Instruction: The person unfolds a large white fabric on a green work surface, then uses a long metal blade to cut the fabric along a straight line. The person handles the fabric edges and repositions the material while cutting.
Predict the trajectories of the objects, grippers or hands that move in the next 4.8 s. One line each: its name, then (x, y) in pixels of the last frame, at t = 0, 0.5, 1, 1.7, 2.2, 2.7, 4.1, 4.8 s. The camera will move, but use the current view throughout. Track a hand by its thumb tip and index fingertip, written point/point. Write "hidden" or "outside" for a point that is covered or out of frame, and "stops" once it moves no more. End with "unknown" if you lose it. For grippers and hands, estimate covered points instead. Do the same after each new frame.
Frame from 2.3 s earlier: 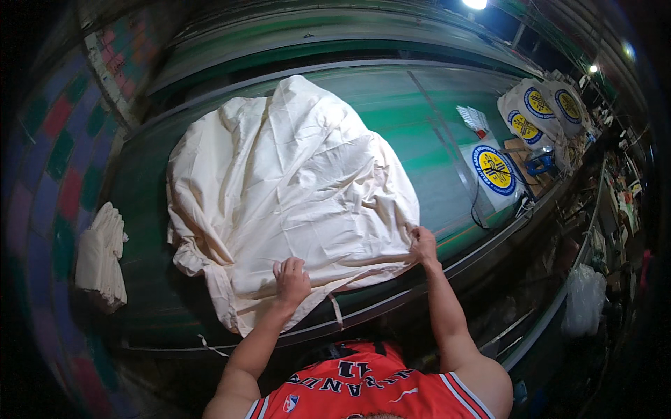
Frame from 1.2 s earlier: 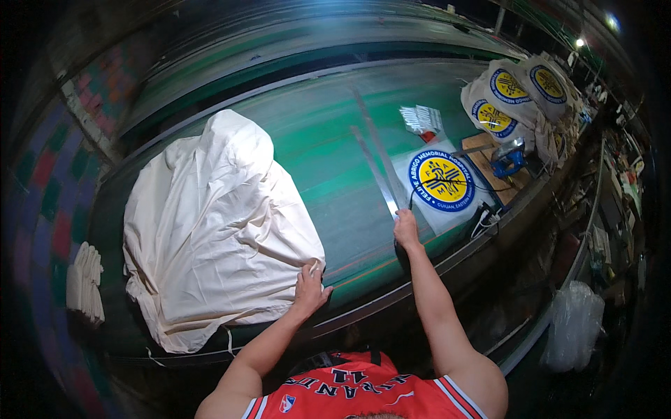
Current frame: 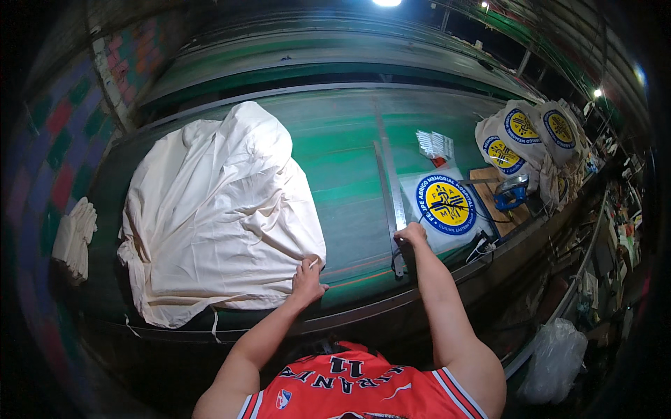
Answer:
large white fabric: (220, 218) (220, 217) (217, 216) (211, 220) (209, 220) (214, 221) (207, 231) (214, 232)
long metal ruler blade: (390, 173) (385, 167) (379, 155) (323, 155) (214, 203) (183, 223) (201, 229) (237, 258)
left hand: (327, 287)/(318, 269) (323, 286)/(318, 275) (311, 287)/(310, 283) (246, 281)/(243, 278) (203, 266)/(200, 259) (199, 243)/(200, 236) (215, 249)/(215, 243) (229, 254)/(231, 254)
right hand: (396, 236)/(408, 232) (396, 223)/(400, 221) (389, 207)/(384, 209) (322, 209)/(325, 211) (252, 279)/(256, 279) (228, 309)/(232, 311) (242, 328)/(245, 330) (278, 348)/(280, 347)

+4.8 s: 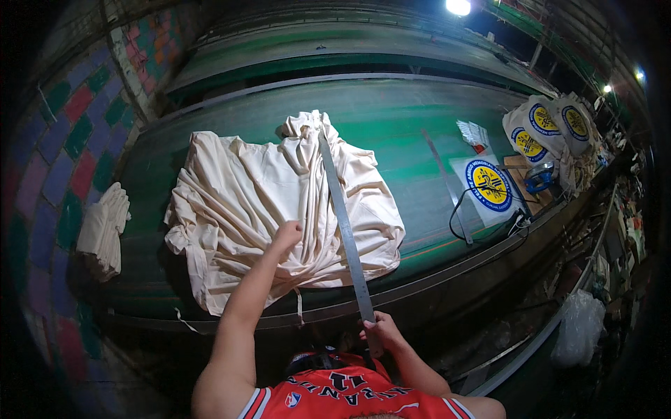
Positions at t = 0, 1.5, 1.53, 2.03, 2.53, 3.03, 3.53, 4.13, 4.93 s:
long metal ruler blade: (345, 228) (350, 212) (352, 211) (375, 213) (353, 227) (333, 258) (329, 252) (325, 233) (314, 221)
left hand: (300, 233)/(301, 234) (288, 173)/(286, 171) (290, 175)/(286, 171) (296, 181)/(294, 170) (306, 150)/(305, 146) (277, 130)/(277, 124) (285, 128)/(285, 120) (284, 101)/(288, 94) (273, 102)/(276, 100)
right hand: (365, 322)/(364, 321) (376, 331)/(377, 342) (377, 331)/(378, 342) (383, 336)/(385, 347) (391, 360)/(395, 371) (394, 390)/(404, 398) (382, 366)/(390, 374) (367, 334)/(374, 345) (352, 311)/(359, 327)

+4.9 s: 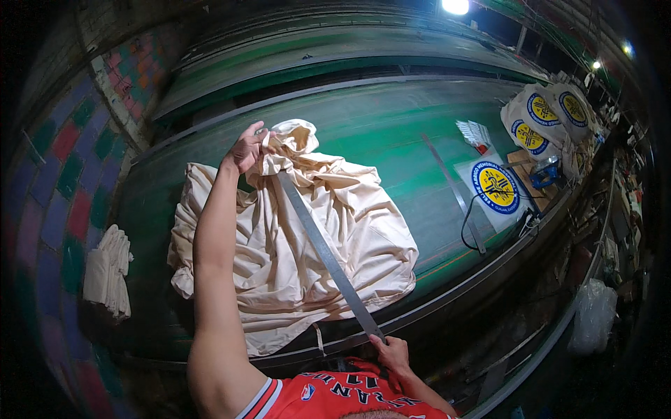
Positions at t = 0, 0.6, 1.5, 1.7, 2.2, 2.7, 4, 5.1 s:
large white fabric: (294, 237) (294, 240) (294, 258) (299, 277) (311, 303) (299, 291) (282, 241) (276, 242)
long metal ruler blade: (324, 251) (327, 254) (333, 249) (334, 250) (343, 251) (348, 250) (307, 216) (278, 221)
left hand: (266, 131)/(268, 127) (268, 94)/(278, 83) (264, 150)/(279, 114) (251, 181)/(267, 113) (326, 306)/(326, 238) (292, 370)/(282, 341) (217, 304)/(214, 306) (219, 278)/(205, 267)
right hand: (372, 338)/(380, 351) (371, 333)/(378, 348) (370, 320)/(372, 335) (370, 315)/(372, 331) (375, 301)/(376, 318) (372, 290)/(373, 304) (317, 248)/(320, 260) (299, 272)/(306, 282)

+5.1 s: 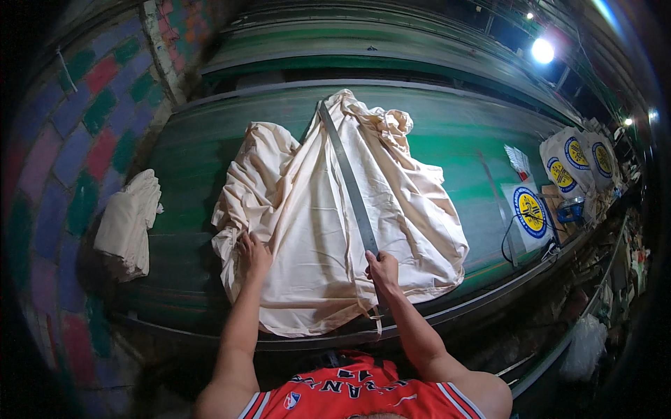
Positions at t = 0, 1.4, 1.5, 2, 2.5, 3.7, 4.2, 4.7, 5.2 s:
large white fabric: (335, 220) (353, 214) (354, 214) (351, 210) (341, 210) (314, 212) stops
long metal ruler blade: (355, 199) (362, 192) (362, 190) (352, 173) (356, 176) (314, 228) (319, 226) (320, 228) (312, 224)
left hand: (264, 247)/(251, 233) (361, 258)/(359, 258) (364, 255)/(362, 255) (375, 249)/(379, 249) (352, 281)/(349, 279) (174, 217)/(172, 216) (191, 244)/(182, 245) (211, 210)/(205, 209) (224, 176)/(223, 182)
right hand: (368, 253)/(371, 264) (381, 263)/(380, 272) (379, 260)/(378, 269) (354, 207)/(353, 220) (361, 212)/(362, 224) (331, 307)/(332, 317) (348, 310)/(351, 320) (351, 313)/(353, 325) (339, 319)/(338, 333)

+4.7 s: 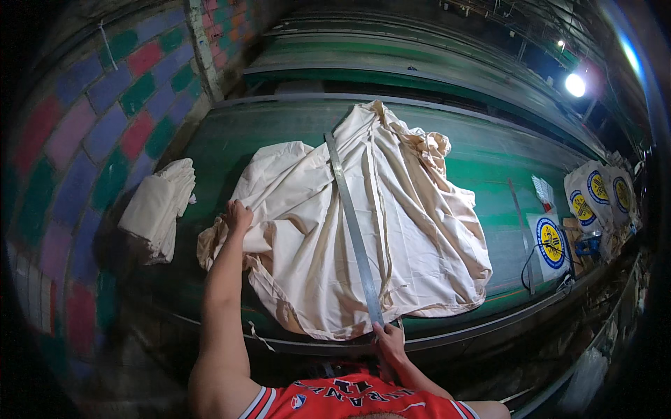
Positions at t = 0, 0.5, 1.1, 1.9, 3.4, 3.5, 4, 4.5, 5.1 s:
large white fabric: (354, 224) (353, 222) (339, 220) (343, 221) (341, 216) (341, 217) (334, 215) (338, 213) (365, 219)
long metal ruler blade: (356, 239) (348, 233) (345, 237) (333, 235) (331, 239) (328, 233) (294, 189) (318, 205) (397, 231)
left hand: (247, 208)/(241, 206) (262, 176)/(260, 182) (214, 190)/(205, 185) (248, 194)/(244, 191) (238, 206)/(239, 197) (246, 212)/(242, 203) (254, 183)/(251, 178) (298, 296)/(298, 288) (364, 312)/(362, 299)
right hand: (376, 324)/(376, 335) (364, 328)/(362, 342) (361, 337)/(359, 350) (354, 336)/(354, 343) (350, 327)/(351, 340) (344, 316)/(344, 329) (297, 227)/(300, 243) (325, 260)/(328, 274) (402, 290)/(400, 302)

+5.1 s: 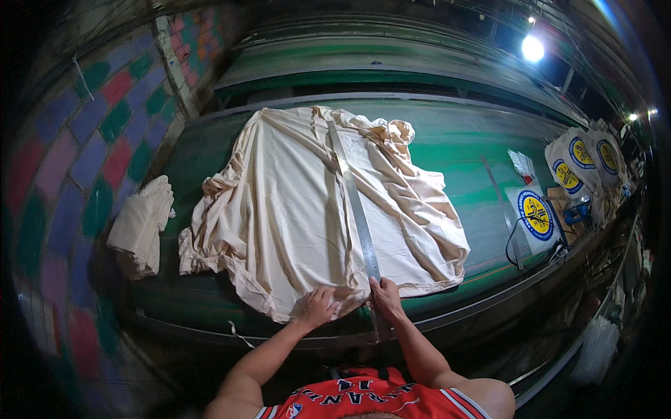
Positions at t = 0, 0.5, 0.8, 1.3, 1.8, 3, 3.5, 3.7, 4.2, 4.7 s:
long metal ruler blade: (360, 220) (373, 208) (373, 211) (394, 172) (378, 201) (348, 201) (359, 195) (368, 198) (351, 191) (342, 179)
left hand: (338, 303)/(334, 291) (341, 303)/(340, 296) (341, 303)/(339, 299) (334, 302)/(333, 300) (352, 304)/(353, 291) (343, 312)/(337, 310) (333, 284)/(328, 285) (335, 296)/(333, 298) (345, 287)/(344, 286) (329, 276)/(330, 276)
right hand: (372, 278)/(373, 290) (388, 261)/(390, 272) (385, 260)/(386, 271) (397, 196)/(398, 210) (383, 252)/(385, 263) (358, 242)/(357, 252) (375, 236)/(371, 233) (383, 235)/(379, 232) (360, 231)/(356, 228) (347, 214)/(345, 212)

